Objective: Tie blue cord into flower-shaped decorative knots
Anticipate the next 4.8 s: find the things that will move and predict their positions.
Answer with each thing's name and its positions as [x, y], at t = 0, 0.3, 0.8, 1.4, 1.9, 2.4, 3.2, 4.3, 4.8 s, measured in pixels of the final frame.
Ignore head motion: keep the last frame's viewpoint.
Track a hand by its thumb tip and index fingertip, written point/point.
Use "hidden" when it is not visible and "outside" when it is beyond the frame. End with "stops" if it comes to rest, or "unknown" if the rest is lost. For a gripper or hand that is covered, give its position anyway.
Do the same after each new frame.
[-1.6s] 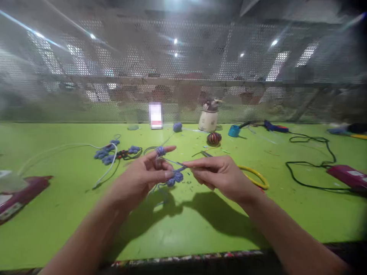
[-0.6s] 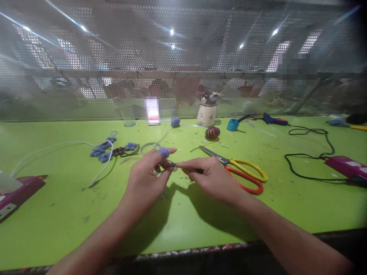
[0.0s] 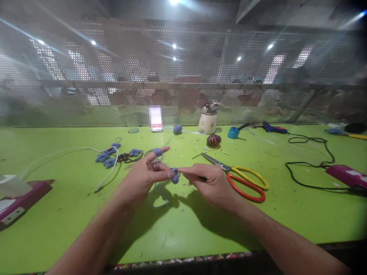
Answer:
blue yarn flower with trailing cord: [175, 177] [170, 179] [175, 180] [178, 181] [176, 181] [177, 185] [175, 184] [178, 174] [175, 177]
left hand: [180, 173]/[168, 150] [174, 172]/[172, 156] [177, 178]/[183, 169] [178, 180]/[173, 181] [179, 178]/[168, 145] [181, 183]/[163, 144] [176, 180]/[165, 143] [181, 171]/[158, 140] [180, 172]/[161, 142]
right hand: [186, 176]/[175, 172] [195, 177]/[177, 172] [186, 179]/[175, 175] [186, 175]/[177, 169] [187, 174]/[177, 170] [185, 178]/[176, 174] [182, 181]/[175, 178] [187, 173]/[180, 167] [188, 172]/[181, 166]

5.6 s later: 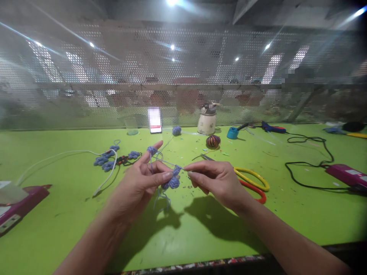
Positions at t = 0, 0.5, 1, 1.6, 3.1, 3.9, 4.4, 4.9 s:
thin metal crochet hook: [187, 170] [193, 171] [190, 172] [191, 174] [191, 172] [188, 179] stops
left hand: [177, 175]/[159, 146] [173, 175]/[159, 145] [174, 171]/[168, 147] [182, 178]/[171, 148] [178, 173]/[173, 155] [179, 178]/[179, 162] [180, 178]/[180, 164] [179, 173]/[174, 153]
right hand: [188, 176]/[182, 171] [194, 174]/[185, 173] [189, 177]/[185, 176] [186, 175]/[177, 162] [186, 172]/[180, 165] [196, 181]/[177, 180] [199, 182]/[179, 178] [180, 176]/[176, 175]

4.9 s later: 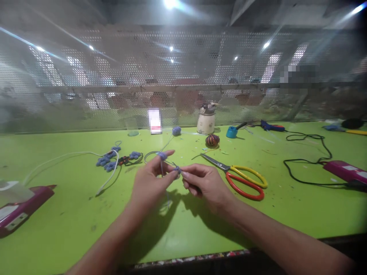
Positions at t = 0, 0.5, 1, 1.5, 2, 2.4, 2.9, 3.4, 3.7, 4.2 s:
blue yarn flower with trailing cord: [177, 173] [170, 177] [172, 180] [175, 179] [177, 182] [179, 169] [175, 177] [174, 177] [173, 178] [176, 178]
thin metal crochet hook: [185, 176] [180, 176] [184, 178] [188, 172] [186, 175] [187, 172] [189, 169] [196, 168] [194, 170] [189, 171]
left hand: [179, 171]/[174, 152] [174, 176]/[174, 162] [174, 177]/[170, 169] [179, 177]/[168, 145] [182, 177]/[169, 144] [180, 169]/[163, 139] [180, 171]/[164, 144] [179, 172]/[162, 144] [179, 171]/[165, 145] [180, 171]/[176, 153]
right hand: [180, 174]/[176, 173] [192, 179]/[175, 173] [188, 182]/[172, 178] [185, 176]/[177, 171] [185, 180]/[177, 175] [182, 169]/[178, 166] [188, 173]/[180, 161] [195, 170]/[185, 169] [192, 174]/[186, 172] [186, 169]/[180, 167]

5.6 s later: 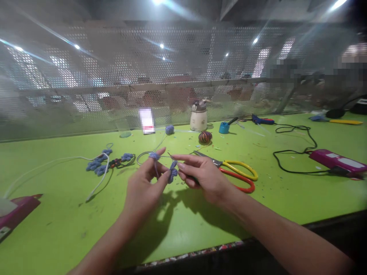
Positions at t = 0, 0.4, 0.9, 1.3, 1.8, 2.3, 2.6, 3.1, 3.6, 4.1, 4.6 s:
blue yarn flower with trailing cord: [173, 173] [169, 176] [166, 181] [168, 181] [169, 173] [164, 172] [160, 177] [165, 177] [166, 179] [168, 171] [164, 177]
thin metal crochet hook: [183, 168] [182, 165] [180, 175] [180, 176] [178, 172] [173, 170] [169, 173] [178, 170] [177, 173] [179, 172] [179, 168]
left hand: [174, 171]/[167, 149] [170, 171]/[170, 156] [168, 175]/[170, 163] [170, 175]/[171, 166] [168, 170]/[172, 154] [167, 172]/[165, 155] [161, 172]/[159, 168] [169, 178]/[167, 153] [172, 174]/[163, 148] [173, 170]/[169, 152] [167, 170]/[162, 152]
right hand: [176, 166]/[169, 156] [180, 169]/[170, 162] [184, 176]/[168, 180] [190, 177]/[171, 176] [173, 173]/[166, 169] [183, 174]/[167, 168] [186, 175]/[166, 171] [178, 173]/[167, 169] [176, 176]/[167, 172] [173, 169]/[168, 164] [178, 172]/[167, 166]

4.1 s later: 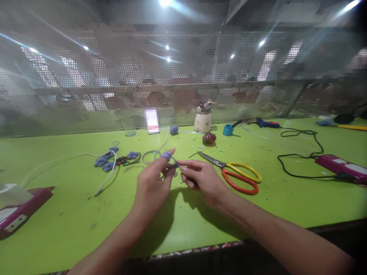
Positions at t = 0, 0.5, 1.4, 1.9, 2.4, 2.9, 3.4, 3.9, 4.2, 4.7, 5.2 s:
blue yarn flower with trailing cord: [173, 170] [170, 175] [169, 175] [166, 175] [168, 175] [175, 176] [174, 173] [174, 175] [175, 176] stops
thin metal crochet hook: [183, 171] [184, 166] [182, 166] [189, 166] [182, 167] [185, 169] [186, 167] [184, 168] [184, 168] stops
left hand: [178, 168]/[175, 151] [174, 168]/[168, 151] [174, 167]/[166, 148] [170, 168]/[167, 151] [172, 169]/[169, 152] [178, 172]/[176, 157] [176, 171]/[173, 154] [178, 171]/[174, 152] [178, 172]/[173, 154] [181, 175]/[175, 154] [180, 174]/[174, 154]
right hand: [178, 167]/[174, 163] [183, 170]/[174, 164] [191, 170]/[174, 164] [188, 170]/[174, 162] [182, 172]/[173, 166] [180, 169]/[172, 158] [182, 167]/[175, 159] [181, 169]/[174, 160] [182, 169]/[173, 162] [183, 167]/[174, 160] [185, 169]/[174, 161]

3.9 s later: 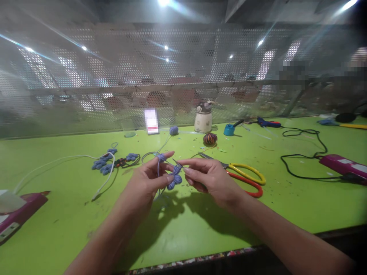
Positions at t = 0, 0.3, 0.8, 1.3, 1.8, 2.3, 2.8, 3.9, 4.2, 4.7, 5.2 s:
blue yarn flower with trailing cord: [175, 179] [176, 179] [179, 178] [179, 178] [178, 177] [179, 174] [180, 172] [179, 176] [177, 176] [174, 178] [174, 177]
thin metal crochet hook: [186, 171] [185, 171] [187, 169] [186, 168] [187, 172] [189, 166] [191, 164] [189, 169] [189, 168] [191, 174] [189, 176]
left hand: [179, 175]/[174, 154] [179, 176]/[174, 156] [183, 179]/[176, 156] [182, 178]/[175, 156] [179, 181]/[181, 157] [179, 173]/[169, 161] [169, 168]/[150, 144] [182, 177]/[159, 144] [178, 172]/[159, 145] stops
right hand: [182, 172]/[174, 163] [183, 171]/[174, 165] [185, 170]/[175, 163] [187, 171]/[174, 164] [186, 175]/[175, 170] [185, 165]/[178, 157] [191, 169]/[182, 160] [192, 172]/[180, 168] [191, 171]/[179, 167] [192, 176]/[178, 174] [196, 177]/[177, 176]

